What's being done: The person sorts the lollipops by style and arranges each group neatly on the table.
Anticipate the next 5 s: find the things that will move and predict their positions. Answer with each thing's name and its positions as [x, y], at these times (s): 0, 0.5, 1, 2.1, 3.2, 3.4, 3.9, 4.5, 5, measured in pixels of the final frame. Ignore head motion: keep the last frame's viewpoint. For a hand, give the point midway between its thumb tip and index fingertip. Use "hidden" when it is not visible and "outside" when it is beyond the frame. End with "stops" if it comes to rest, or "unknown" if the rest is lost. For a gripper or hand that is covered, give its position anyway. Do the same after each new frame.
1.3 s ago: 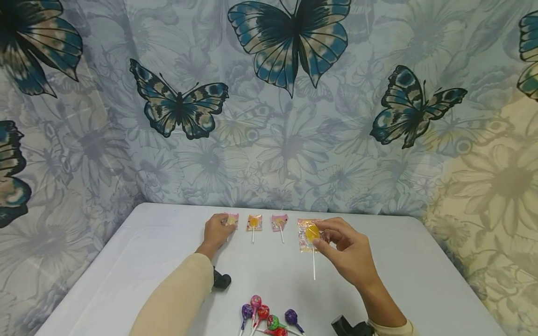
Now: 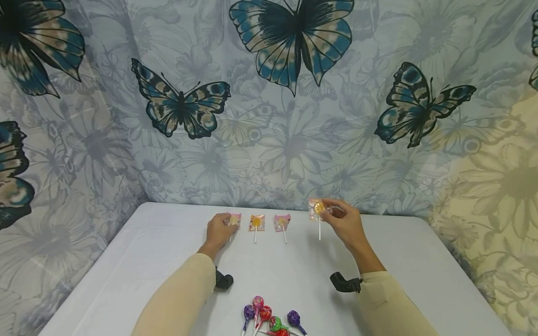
flat orange lollipop in clear wrapper: [317, 210] [314, 210] [309, 216] [305, 224] stops
right hand: [329, 208] [325, 209] [320, 214] [315, 222] [324, 208] [325, 208] [335, 215] [339, 253] [324, 284]

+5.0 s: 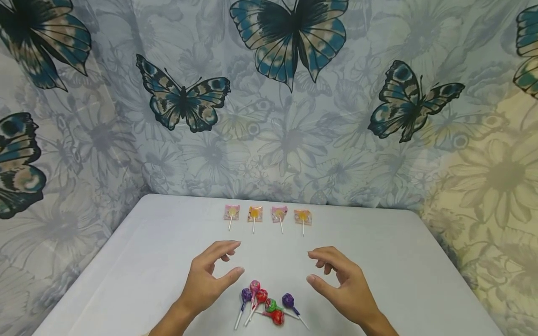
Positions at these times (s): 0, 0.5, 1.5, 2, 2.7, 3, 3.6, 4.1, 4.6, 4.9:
round purple lollipop: [245, 297] [245, 297] [245, 297] [246, 296] [239, 281] [229, 264] [222, 240] stops
left hand: [248, 257] [251, 273] [255, 288] [257, 293] [248, 280] [238, 263] [229, 238] stops
right hand: [316, 267] [303, 281] [291, 296] [290, 300] stops

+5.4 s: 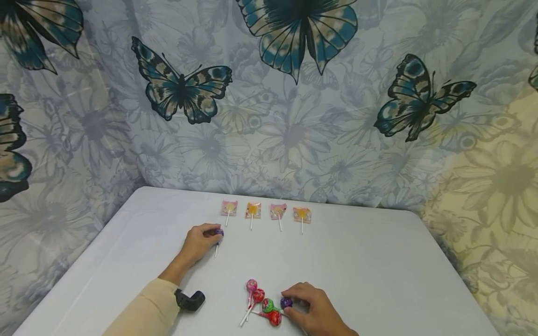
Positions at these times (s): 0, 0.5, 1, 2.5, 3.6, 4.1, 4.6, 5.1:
round purple lollipop: [287, 303] [290, 297] [299, 283] [264, 228] [239, 225] [236, 231] [235, 236] [235, 237]
right hand: [288, 305] [292, 299] [303, 284] [271, 228] [244, 222] [242, 229] [242, 235] [241, 235]

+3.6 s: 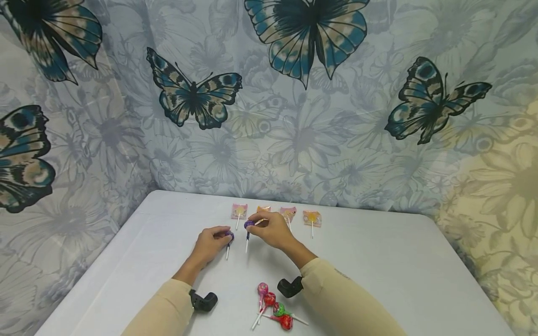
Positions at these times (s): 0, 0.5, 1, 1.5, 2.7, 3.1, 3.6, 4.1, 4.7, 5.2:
round purple lollipop: [249, 228] [246, 234] [245, 239] stops
right hand: [254, 225] [252, 232] [252, 238] [251, 238] [261, 224] [269, 227] [289, 244] [302, 274] [299, 302] [292, 310]

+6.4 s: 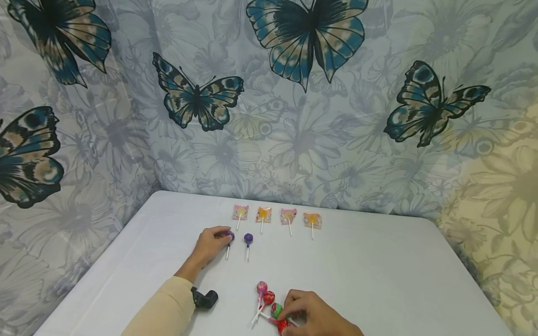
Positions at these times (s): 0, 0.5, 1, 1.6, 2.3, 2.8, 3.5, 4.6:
round red lollipop: [282, 327] [283, 326] [285, 316] [289, 307] [302, 285] [299, 261] [287, 232] [272, 228]
right hand: [287, 327] [285, 327] [290, 317] [294, 304] [308, 283] [305, 259] [294, 231] [278, 224]

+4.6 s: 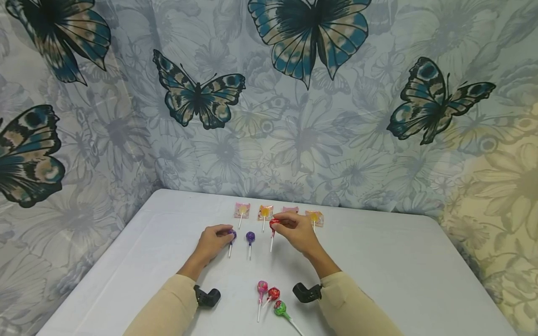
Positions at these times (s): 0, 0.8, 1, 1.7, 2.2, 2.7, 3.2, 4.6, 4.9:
round red lollipop: [274, 227] [267, 235] [266, 237] stops
right hand: [280, 223] [272, 232] [271, 235] [271, 237] [271, 237] [274, 234] [292, 226] [308, 283] [300, 295]

